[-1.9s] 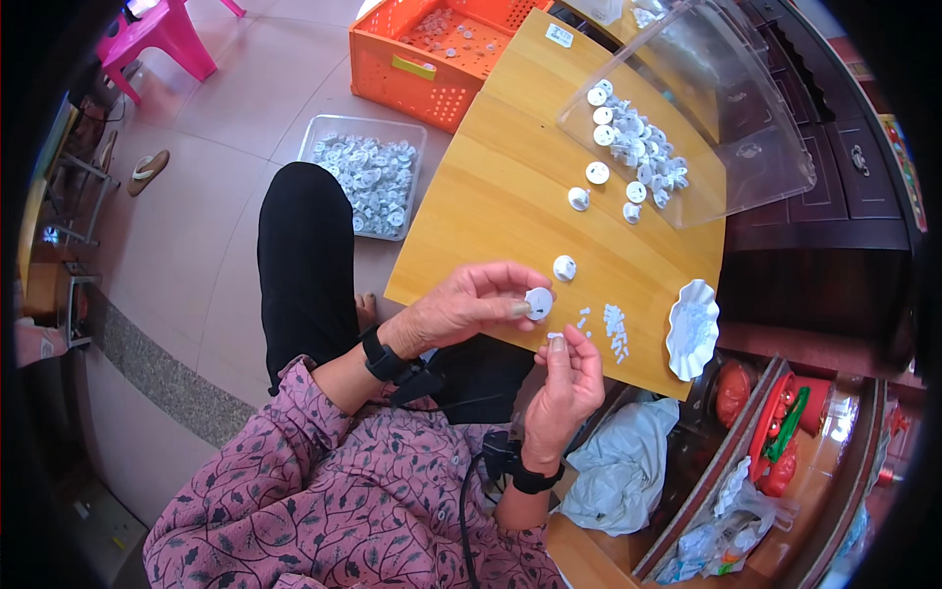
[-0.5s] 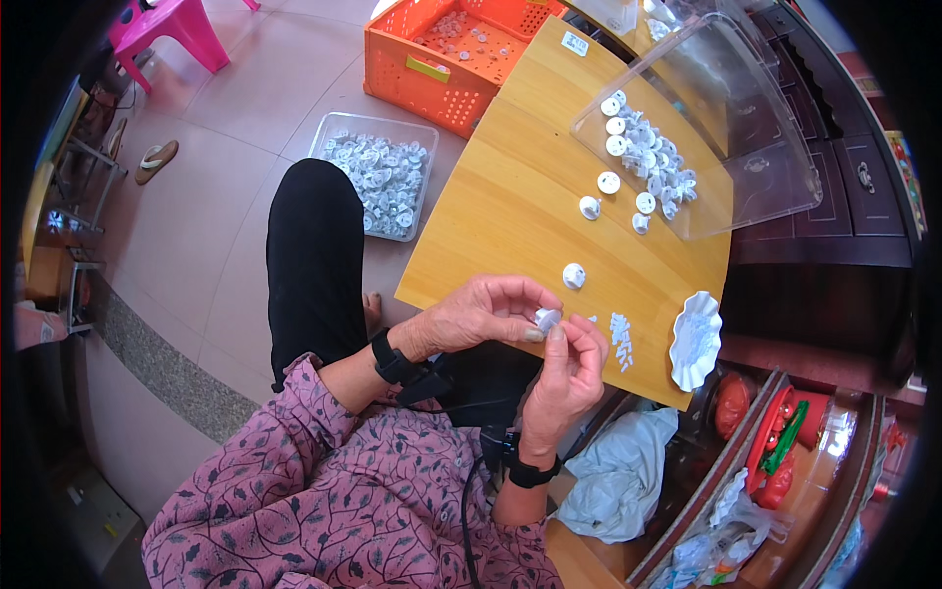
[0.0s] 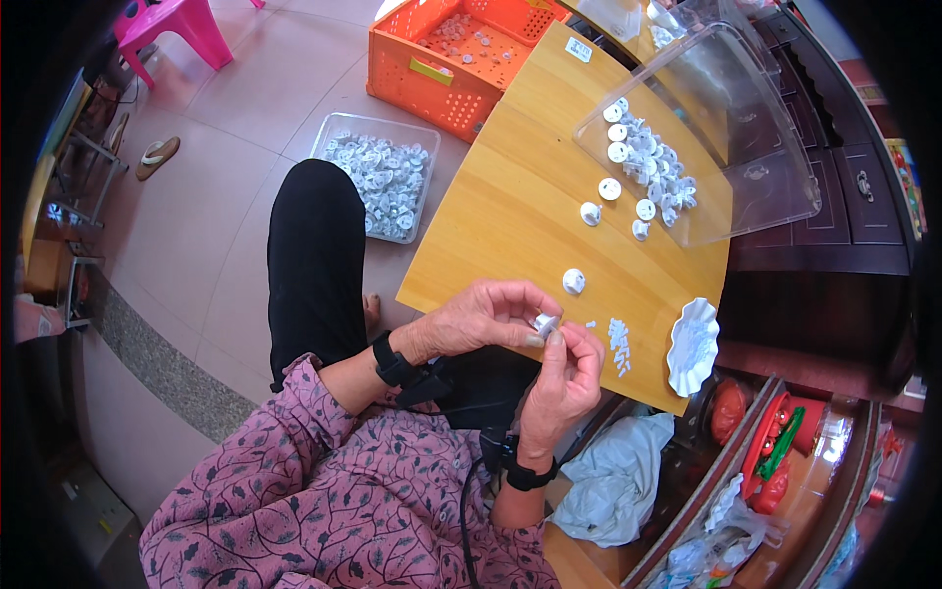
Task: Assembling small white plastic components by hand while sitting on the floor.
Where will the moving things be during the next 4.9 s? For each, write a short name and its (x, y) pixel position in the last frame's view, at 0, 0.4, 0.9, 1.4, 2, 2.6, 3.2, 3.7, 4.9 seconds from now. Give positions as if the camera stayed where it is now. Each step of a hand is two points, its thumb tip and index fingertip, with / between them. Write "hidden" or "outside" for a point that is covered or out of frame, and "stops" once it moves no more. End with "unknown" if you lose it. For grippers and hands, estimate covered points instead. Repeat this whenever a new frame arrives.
white round plastic cap: (545, 325) (544, 326) (545, 326) (544, 329) (545, 329) (417, 184) hidden hidden hidden
white round plastic cap: (574, 281) (574, 281) (574, 281) (574, 281) (574, 281) (574, 281) (574, 281) (570, 275) (555, 308)
left hand: (536, 342)/(556, 315) (535, 345)/(555, 317) (538, 340)/(556, 316) (537, 342)/(556, 319) (535, 343)/(555, 319) (422, 191)/(422, 169) (525, 275)/(523, 255) (566, 299)/(578, 275) (534, 298)/(560, 287)
right hand: (556, 337)/(559, 338) (554, 337)/(557, 338) (553, 339)/(557, 339) (555, 336)/(559, 340) (556, 338)/(557, 340) (552, 342)/(555, 343) (583, 367)/(590, 364) (569, 360)/(585, 344) (549, 365)/(555, 363)

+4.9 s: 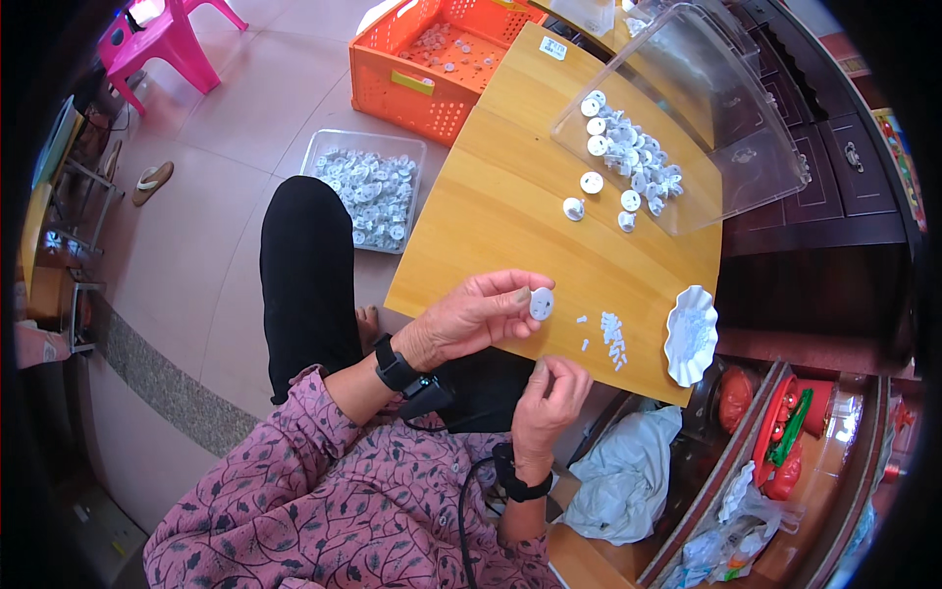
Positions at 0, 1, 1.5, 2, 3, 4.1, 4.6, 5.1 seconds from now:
white round plastic cap: (540, 303) (543, 329) (542, 328) (540, 329) (541, 330) hidden hidden hidden
left hand: (520, 295)/(546, 283) (529, 331)/(551, 313) (531, 332)/(552, 315) (530, 335)/(552, 320) (532, 335)/(552, 322) (380, 192)/(378, 183) (417, 203)/(414, 193) (559, 227)/(577, 201)
right hand: (542, 362)/(548, 360) (555, 339)/(558, 338) (553, 338)/(557, 339) (550, 339)/(553, 340) (554, 341)/(554, 343) (558, 348)/(557, 346) (553, 344)/(552, 343) (570, 360)/(571, 358)

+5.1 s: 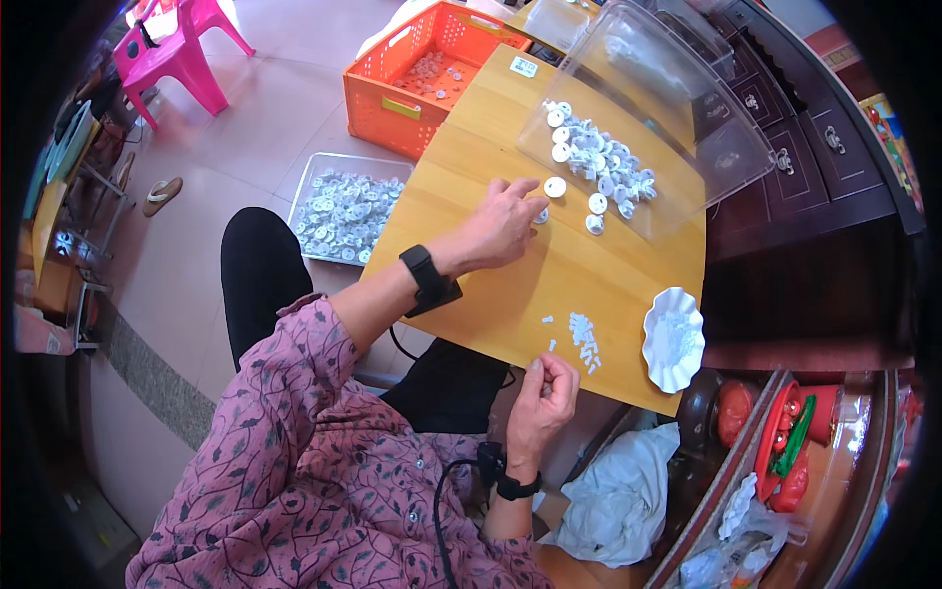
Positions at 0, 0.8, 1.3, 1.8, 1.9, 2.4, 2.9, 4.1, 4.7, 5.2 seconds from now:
white round plastic cap: (540, 215) (498, 272) (479, 292) (471, 291) (473, 292) (475, 295) (474, 298) (480, 302) stops
left hand: (527, 232)/(543, 207) (494, 276)/(495, 262) (472, 295)/(486, 285) (459, 288)/(478, 281) (459, 288)/(479, 281) (459, 288)/(484, 278) (461, 301)/(486, 282) (470, 308)/(491, 288) (471, 313)/(489, 287) (473, 317)/(490, 288)
right hand: (539, 362)/(541, 361) (553, 353)/(557, 345) (539, 358)/(549, 344) (516, 373)/(537, 350) (518, 374)/(534, 354) (517, 366)/(523, 362) (502, 331)/(505, 326) (505, 319)/(506, 316) (497, 316)/(501, 314) (494, 317)/(497, 316)

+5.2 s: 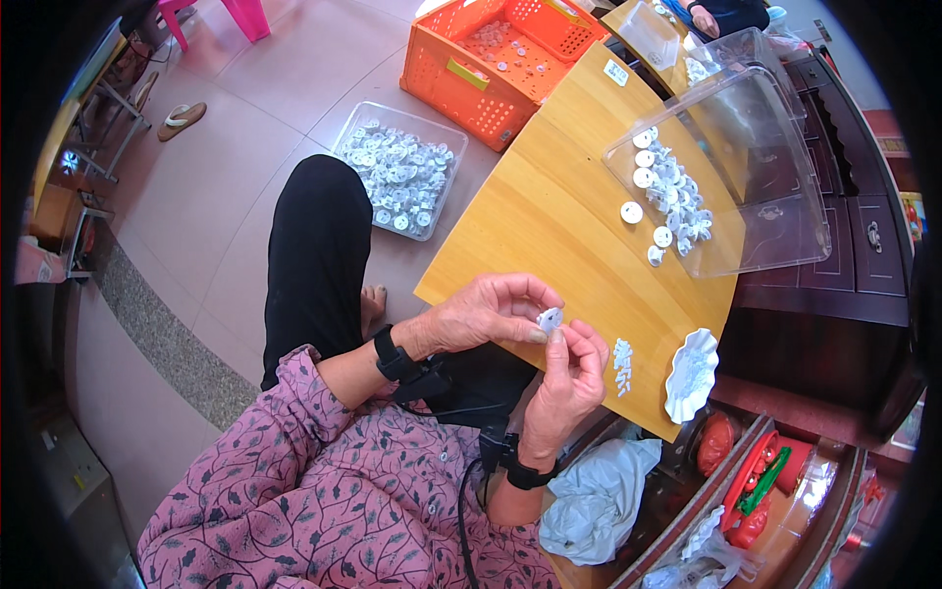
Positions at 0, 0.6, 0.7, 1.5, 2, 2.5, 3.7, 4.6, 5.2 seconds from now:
white round plastic cap: (551, 320) (548, 323) (548, 325) (548, 323) (549, 323) (547, 323) (547, 325) (421, 183) hidden
left hand: (538, 333)/(558, 304) (539, 337)/(559, 310) (539, 339)/(558, 311) (539, 335)/(559, 308) (540, 334)/(558, 308) (539, 334)/(557, 308) (539, 338)/(556, 313) (424, 188)/(429, 178) (402, 174)/(407, 166)
right hand: (557, 335)/(559, 333) (555, 336)/(556, 338) (553, 336)/(555, 336) (555, 336)/(558, 339) (562, 335)/(560, 337) (559, 333)/(558, 338) (551, 339)/(554, 344) (542, 347)/(542, 351) (538, 354)/(540, 355)

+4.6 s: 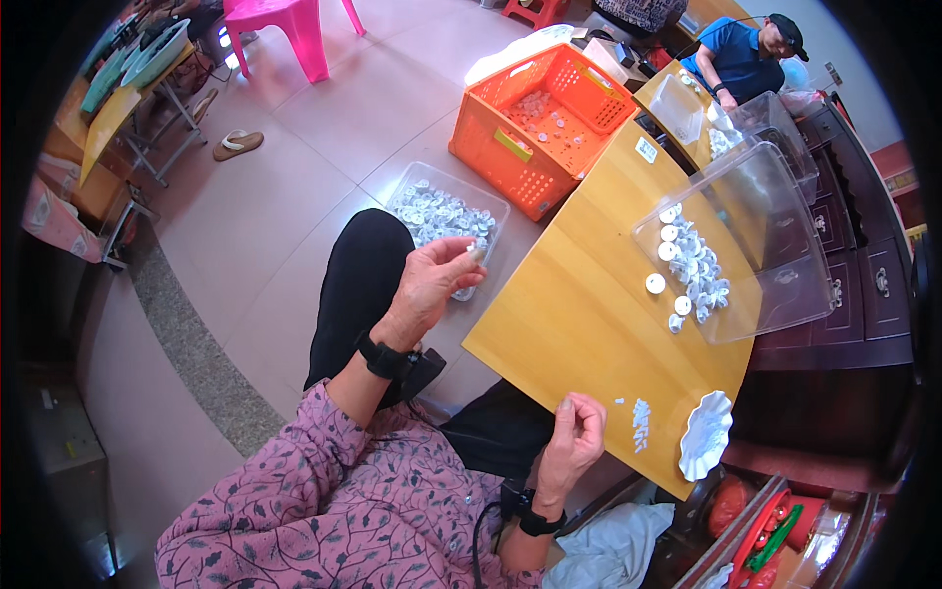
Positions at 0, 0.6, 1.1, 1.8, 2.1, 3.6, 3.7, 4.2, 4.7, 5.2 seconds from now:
tiny white plastic pin: (620, 401) (620, 401) (620, 401) (594, 403) stops
left hand: (476, 253)/(479, 244) (458, 238)/(461, 230) (554, 358)/(562, 349) (556, 367)/(560, 357) stops
right hand: (568, 403)/(568, 406) (565, 409)/(566, 410) (614, 415)/(619, 412) (596, 411)/(600, 405) (604, 416)/(611, 407) (671, 251)/(694, 239) (668, 247)/(691, 234) (663, 226)/(682, 210) (658, 224)/(667, 210) (662, 230)/(671, 223)

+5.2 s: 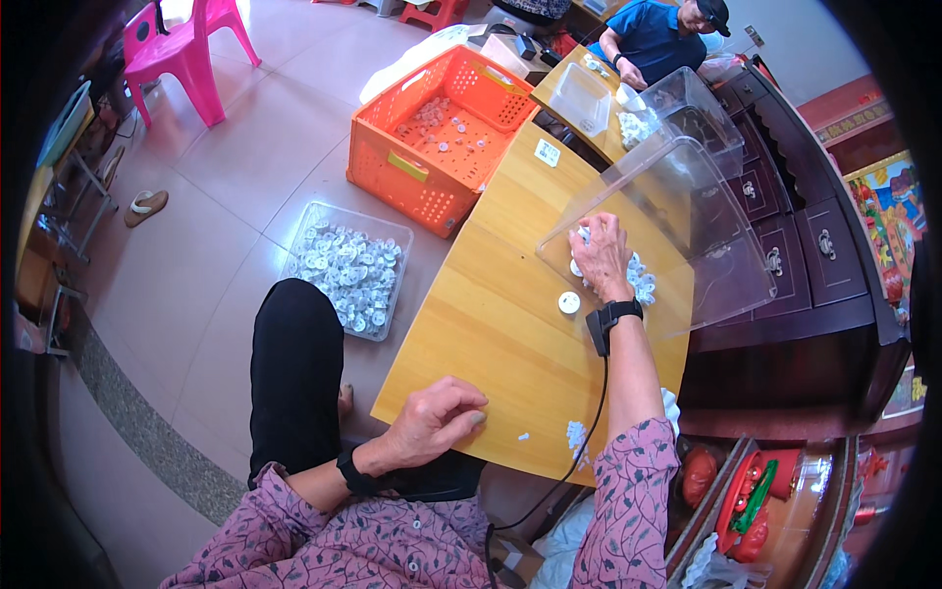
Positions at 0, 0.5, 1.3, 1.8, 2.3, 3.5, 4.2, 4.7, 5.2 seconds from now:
white round plastic cap: (568, 302) (568, 302) (568, 302) (568, 302) (568, 302) (568, 302) (530, 368) (503, 413) (495, 417)
handful of white plastic caps: (587, 243) (587, 248) (583, 285) (567, 308) (558, 328) (553, 345) stops
left hand: (475, 415)/(480, 404) (474, 414)/(479, 404) (477, 411)/(479, 400) (475, 408)/(478, 399) (476, 409)/(479, 398) (507, 405)/(514, 384) (514, 406)/(519, 394) (499, 417)/(502, 401) (496, 423)/(495, 405)
right hand: (573, 236)/(583, 225) (574, 242)/(580, 230) (566, 283)/(576, 274) (551, 302)/(561, 294) (540, 319)/(553, 313) (530, 455)/(536, 434) (527, 456)/(533, 434) (514, 469)/(521, 452) (515, 463)/(520, 460)

